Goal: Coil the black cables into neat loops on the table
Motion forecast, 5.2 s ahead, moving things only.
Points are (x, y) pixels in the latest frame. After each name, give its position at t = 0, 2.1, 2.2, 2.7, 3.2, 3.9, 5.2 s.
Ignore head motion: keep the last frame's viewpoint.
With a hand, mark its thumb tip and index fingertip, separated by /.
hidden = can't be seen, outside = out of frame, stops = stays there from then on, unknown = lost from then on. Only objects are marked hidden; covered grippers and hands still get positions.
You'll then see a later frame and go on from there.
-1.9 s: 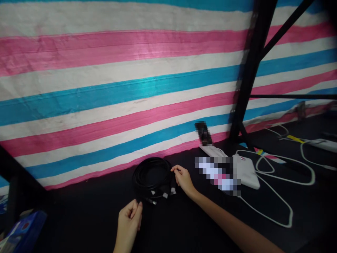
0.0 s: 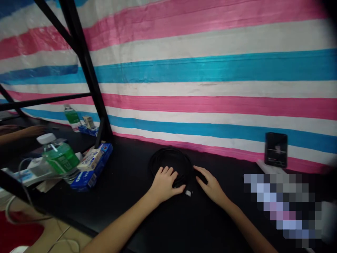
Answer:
bundle of coiled black cables: (171, 167) hidden (142, 155) stops
black cable: hidden hidden (185, 167) (192, 184) (190, 186) (182, 174) (188, 180)
right hand: (198, 176)/(192, 167) (212, 167)/(193, 167) (213, 166)/(196, 165) (211, 170)/(204, 164) (213, 175)/(212, 171) (213, 170)/(200, 173) (221, 171)/(211, 176)

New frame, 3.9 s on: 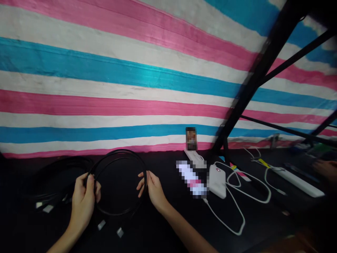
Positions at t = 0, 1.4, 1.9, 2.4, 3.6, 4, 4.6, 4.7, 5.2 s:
black cable: (118, 184) (125, 189) (125, 189) (127, 174) (135, 180) (134, 175) (129, 175) (128, 178) (132, 173)
left hand: (95, 175)/(95, 176) (103, 179)/(104, 188) (102, 178)/(105, 185) (72, 172)/(79, 174) (104, 183)/(106, 190) (73, 171)/(81, 179) (79, 171)/(87, 178) (85, 171)/(94, 174) (108, 179)/(114, 179)
right hand: (147, 169)/(139, 176) (154, 167)/(147, 175) (154, 166)/(148, 173) (173, 158)/(166, 159) (172, 158)/(164, 162) (181, 157)/(174, 155) (175, 156)/(170, 155) (170, 157)/(164, 156) (159, 160)/(152, 160)

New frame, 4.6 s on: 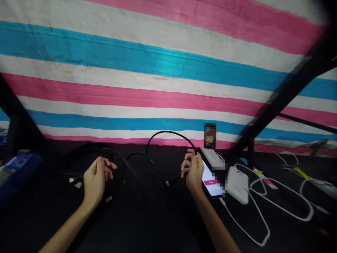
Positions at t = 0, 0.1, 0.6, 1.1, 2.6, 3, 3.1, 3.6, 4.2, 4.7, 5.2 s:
black cable: (147, 167) (146, 169) (149, 164) (147, 165) (135, 174) (137, 173) (137, 174) (138, 186) (139, 178) (151, 170) (147, 158)
left hand: (103, 158)/(109, 164) (108, 158)/(115, 162) (127, 168)/(131, 168) (128, 170)/(130, 174) (126, 165)/(127, 173) (131, 172)/(129, 176) (129, 171)/(126, 173) (129, 169)/(119, 181) (118, 163)/(109, 180) (134, 173)/(135, 171) (133, 176)/(132, 163)
right hand: (195, 153)/(188, 152) (189, 153)/(182, 152) (177, 156)/(168, 154) (162, 172)/(165, 154) (151, 180)/(151, 173) (157, 175)/(154, 169) (157, 175)/(155, 168) (156, 172)/(152, 172) (150, 177)/(150, 184) (161, 165)/(159, 171) (155, 172)/(158, 163)

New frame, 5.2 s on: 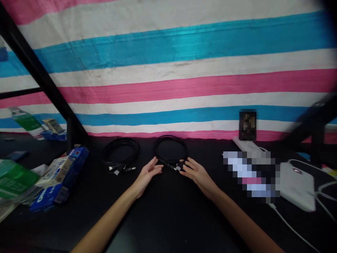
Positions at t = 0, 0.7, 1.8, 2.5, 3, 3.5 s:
black cable: hidden hidden (159, 169) (159, 168) (162, 163) (167, 159)
left hand: (161, 167)/(158, 155) (133, 156)/(131, 151) (160, 174)/(167, 168) (150, 161)/(151, 156) (148, 156)/(141, 148) (145, 154)/(134, 143)
right hand: (182, 164)/(183, 156) (189, 165)/(185, 156) (185, 167)/(178, 156) (177, 172)/(173, 161) (185, 166)/(179, 154) (195, 167)/(186, 168)

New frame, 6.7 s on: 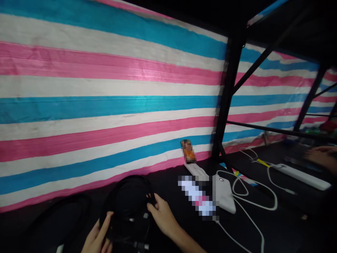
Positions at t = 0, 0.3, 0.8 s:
black cable: (126, 209) (124, 200) (127, 202)
left hand: (112, 216)/(115, 211) (110, 213)/(105, 201) (99, 217)/(105, 209)
right hand: (147, 204)/(146, 199) (143, 194)/(142, 190) (151, 198)/(151, 191)

